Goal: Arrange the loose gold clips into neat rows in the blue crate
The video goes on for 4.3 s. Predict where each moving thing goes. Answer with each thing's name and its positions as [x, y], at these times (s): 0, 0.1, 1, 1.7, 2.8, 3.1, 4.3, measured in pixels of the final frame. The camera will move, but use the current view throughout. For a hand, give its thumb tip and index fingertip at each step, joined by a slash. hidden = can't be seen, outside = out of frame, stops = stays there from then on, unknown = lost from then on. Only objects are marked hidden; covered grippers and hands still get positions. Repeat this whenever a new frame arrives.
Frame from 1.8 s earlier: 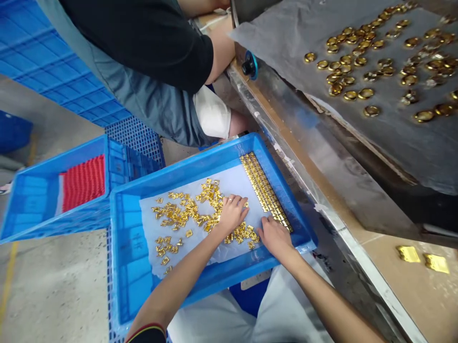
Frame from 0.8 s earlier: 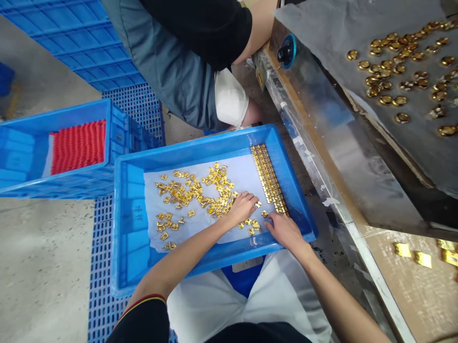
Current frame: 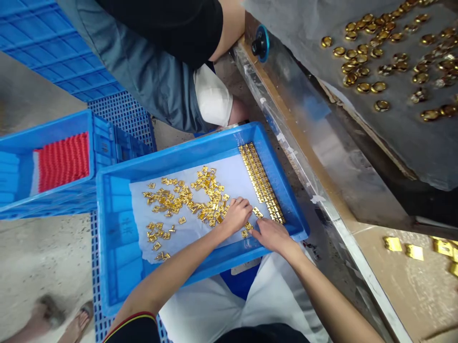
left hand: [251, 211]/[248, 214] [253, 210]/[251, 213] [255, 219]/[252, 221] [260, 217]/[259, 217] [234, 209]/[233, 212] [231, 204]/[232, 209] [249, 216]/[245, 215]
right hand: [251, 229]/[257, 227] [251, 229]/[256, 227] [254, 228]/[257, 225] [255, 227]/[259, 225] [250, 219]/[244, 223] [264, 222]/[262, 223] [267, 229]/[270, 235]

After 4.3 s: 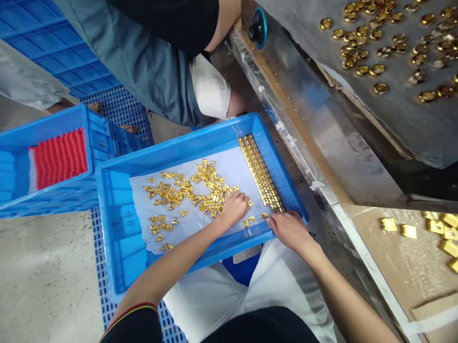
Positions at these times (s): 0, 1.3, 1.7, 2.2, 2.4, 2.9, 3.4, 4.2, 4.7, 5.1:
small gold clip: [235, 189] [235, 189] [235, 189] [235, 189] [235, 189] [235, 189] [235, 189] [231, 148] [236, 143] [236, 144]
left hand: [250, 207]/[246, 206] [264, 212]/[261, 212] [263, 215]/[259, 216] [264, 217]/[263, 216] [264, 223]/[262, 221] [265, 223]/[267, 220] [234, 191]/[232, 187] [227, 152]/[226, 149] [234, 143]/[232, 144] [209, 156]/[209, 155]
right hand: [268, 218]/[271, 224] [248, 240]/[255, 234] [249, 239]/[255, 234] [249, 239]/[255, 233] [248, 240]/[253, 232] [249, 240]/[253, 233] [250, 237]/[251, 233] [252, 236]/[249, 229] stops

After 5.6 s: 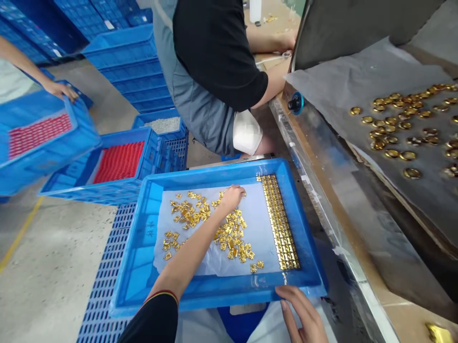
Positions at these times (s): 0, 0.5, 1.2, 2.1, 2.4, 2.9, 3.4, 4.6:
small gold clip: [244, 194] [250, 194] [258, 190] [260, 184] stops
small gold clip: hidden hidden hidden hidden hidden [242, 245] outside [261, 192]
left hand: [241, 192]/[245, 195] [243, 196]/[250, 194] [259, 192]/[256, 189] [248, 190]/[249, 187] [235, 203]/[236, 201] [247, 250]/[249, 239] outside/[210, 331] [259, 196]/[260, 190]
right hand: [283, 302]/[275, 291] [281, 290]/[273, 280] [279, 288]/[271, 276] [279, 288]/[271, 279] [278, 293]/[270, 286] [278, 328]/[272, 306] [269, 324]/[268, 309] [310, 308]/[305, 300]

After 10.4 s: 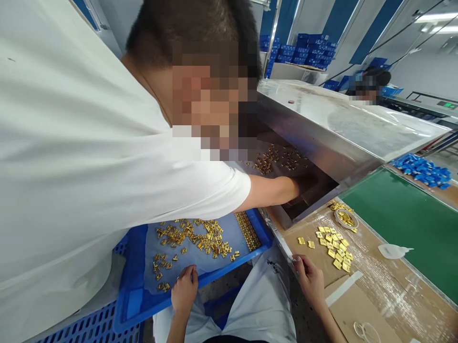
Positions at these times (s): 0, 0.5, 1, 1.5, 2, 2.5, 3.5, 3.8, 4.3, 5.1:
left hand: [191, 273]/[196, 268] [191, 272]/[196, 268] [195, 268]/[200, 265] [224, 230]/[225, 229] [229, 231]/[231, 232] [237, 246]/[236, 249] [236, 254]/[235, 257] [236, 255]/[235, 259] [236, 256]/[235, 259] [238, 259]/[237, 263]

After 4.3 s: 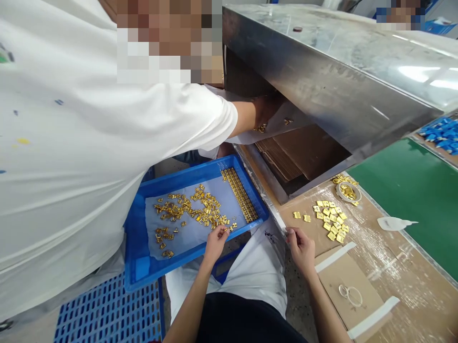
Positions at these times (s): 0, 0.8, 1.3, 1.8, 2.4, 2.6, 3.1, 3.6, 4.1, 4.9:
left hand: [229, 230]/[228, 232] [231, 232]/[231, 236] [232, 232]/[230, 237] [232, 232]/[231, 236] [291, 165]/[295, 165] [298, 171]/[302, 171] unknown

